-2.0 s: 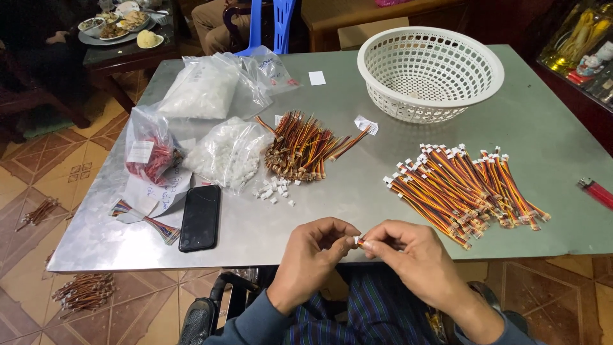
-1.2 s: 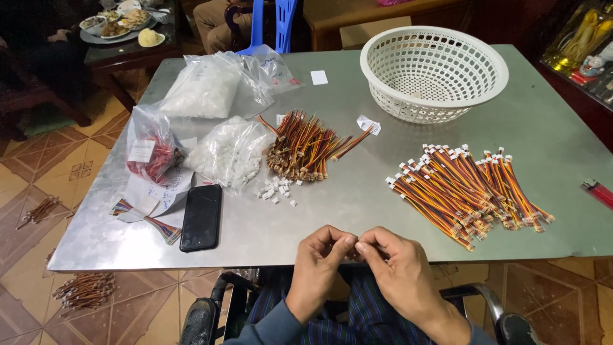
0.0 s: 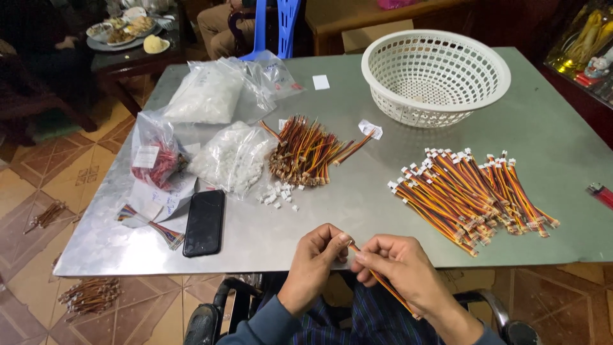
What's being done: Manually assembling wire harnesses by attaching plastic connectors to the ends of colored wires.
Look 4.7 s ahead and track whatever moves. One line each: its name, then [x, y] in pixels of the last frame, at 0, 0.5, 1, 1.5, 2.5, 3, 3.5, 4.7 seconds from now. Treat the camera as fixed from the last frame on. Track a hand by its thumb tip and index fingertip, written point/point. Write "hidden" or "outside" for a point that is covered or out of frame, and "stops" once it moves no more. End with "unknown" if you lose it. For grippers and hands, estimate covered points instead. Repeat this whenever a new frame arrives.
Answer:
red, yellow and black wire harness: [383, 281] [409, 212] [408, 214] [418, 224] stops
red, yellow and black wire harness: hidden hidden [331, 185] [348, 190] [369, 203] [367, 210] [371, 248] [368, 296]
red, yellow and black wire harness: hidden hidden [332, 179] [349, 175] [341, 188] stops
small white plastic connector: [349, 242] [387, 195] stops
left hand: [347, 234]/[347, 248] [300, 169]/[304, 172] [330, 202]/[325, 192] [343, 209]/[335, 195] [370, 237]/[365, 247] [359, 254]/[352, 266] [359, 286]/[351, 297] [356, 245]/[356, 256]
right hand: [357, 256]/[357, 264] [406, 220]/[411, 213] [404, 219]/[409, 216] [350, 215]/[350, 206] [363, 239]/[360, 234] [356, 246]/[356, 245] [372, 234]/[375, 234] [355, 258]/[360, 269]

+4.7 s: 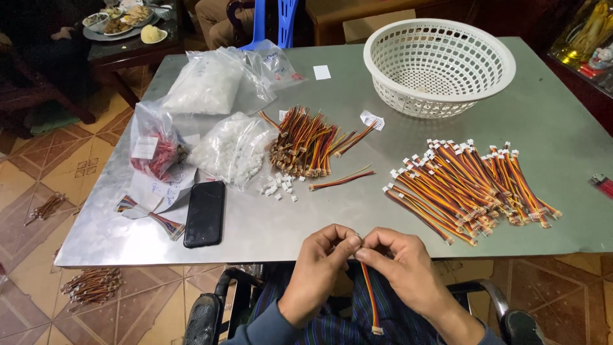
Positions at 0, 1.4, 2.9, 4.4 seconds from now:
red, yellow and black wire harness: [369, 287] [393, 249] [365, 241] [365, 241]
left hand: [358, 237]/[358, 247] [296, 197]/[298, 197] [351, 230]/[357, 230] [355, 232]/[360, 229]
right hand: [357, 250]/[361, 261] [371, 232]/[374, 240] [368, 240]/[366, 249] [366, 239]/[367, 251]

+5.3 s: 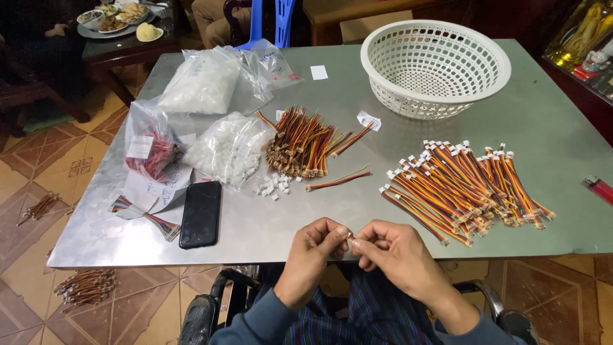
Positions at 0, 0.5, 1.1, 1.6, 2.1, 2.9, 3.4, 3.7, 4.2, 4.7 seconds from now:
red, yellow and black wire harness: [354, 240] [417, 189] [434, 222] stops
red, yellow and black wire harness: [338, 181] [341, 179] [362, 192] [367, 211] [364, 252] [377, 301] [348, 241] [376, 248] [371, 234] [362, 240]
small white plastic connector: [349, 233] [393, 172] [389, 185] stops
left hand: [346, 228]/[346, 241] [308, 197]/[319, 186] [354, 228]/[353, 225] [361, 252]/[347, 228] [353, 292]/[344, 268] [364, 254]/[351, 261] [347, 235]/[339, 243] [313, 220]/[303, 209] [291, 206]/[290, 203] [348, 229]/[355, 230]
right hand: [353, 243]/[357, 253] [407, 190]/[415, 181] [350, 231]/[349, 223] [355, 233]/[356, 234] [368, 225]/[368, 226] [352, 264]/[368, 275] [348, 245]/[349, 252] [362, 242]/[362, 243] [365, 236]/[369, 244] [366, 240]/[364, 248]

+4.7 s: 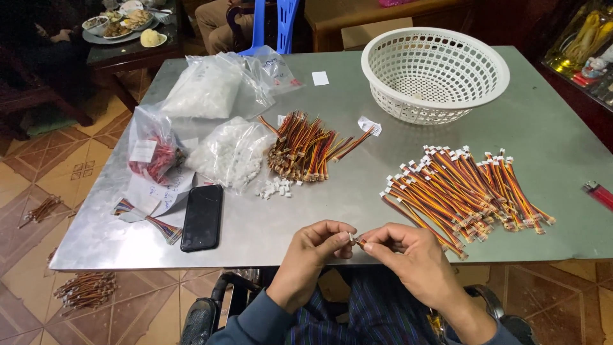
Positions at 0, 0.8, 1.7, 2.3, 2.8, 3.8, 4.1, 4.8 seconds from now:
red, yellow and black wire harness: [362, 244] [385, 242] [372, 260] [381, 304] [358, 248] [371, 242] [363, 244] [367, 249]
small white plastic connector: [351, 236] [322, 215] [322, 215] [322, 215] [322, 215] [346, 232] [354, 238] [358, 247]
left hand: [348, 234]/[355, 235] [399, 289]/[391, 283] [366, 298]/[366, 302] [368, 259]/[359, 258] [353, 238]/[353, 244] [340, 226]/[344, 225] [351, 233]/[360, 236] [356, 245]/[364, 242]
right hand: [366, 245]/[364, 253] [385, 211]/[379, 208] [369, 242]/[368, 244] [360, 268]/[377, 281] [357, 254]/[356, 250] [372, 240]/[373, 249] [366, 245]/[362, 250] [367, 250]/[371, 260]

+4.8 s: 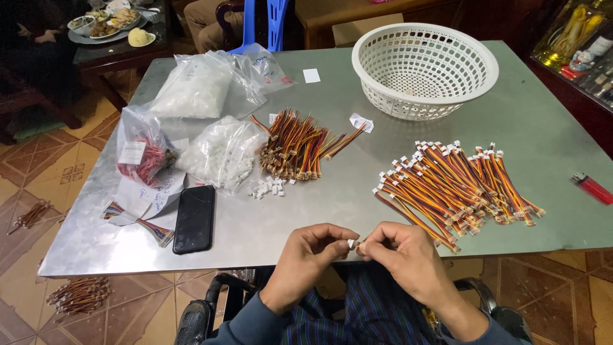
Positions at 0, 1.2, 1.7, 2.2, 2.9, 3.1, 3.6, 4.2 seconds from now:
red, yellow and black wire harness: [360, 245] [359, 245] [360, 246] [363, 244] [391, 266] [364, 245] stops

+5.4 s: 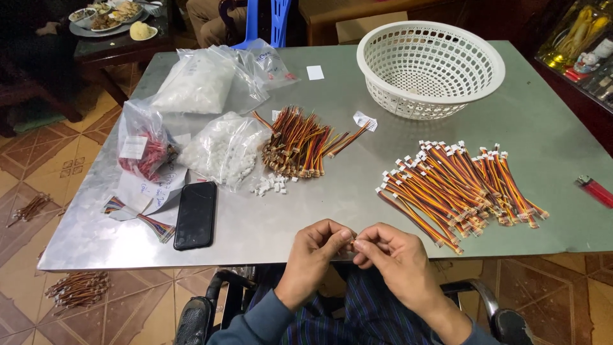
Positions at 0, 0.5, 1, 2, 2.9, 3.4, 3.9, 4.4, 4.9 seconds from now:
red, yellow and black wire harness: [356, 243] [356, 242] [381, 274] [378, 278] [402, 262] [399, 260] [410, 201] [423, 218] [423, 218]
red, yellow and black wire harness: [349, 141] [349, 141] [349, 141] [349, 141] [367, 151] [368, 140] [351, 192] [363, 204] [362, 249]
small white plastic connector: [351, 239] [351, 238] [350, 237] [348, 236] [378, 217] [374, 217] [381, 191] stops
left hand: [349, 232]/[352, 240] [351, 235]/[355, 243] [348, 229]/[341, 245] [346, 228]/[344, 239] [335, 163]/[335, 159] [334, 168]/[337, 171] [350, 233]/[336, 219] [358, 249]/[343, 227] [353, 290]/[341, 269]
right hand: [356, 244]/[353, 248] [355, 245]/[352, 249] [355, 248]/[355, 253] [349, 245]/[351, 255] [377, 228]/[379, 236] [376, 228]/[375, 234] [387, 197]/[388, 194] [348, 243]/[349, 245] [360, 230]/[363, 234]

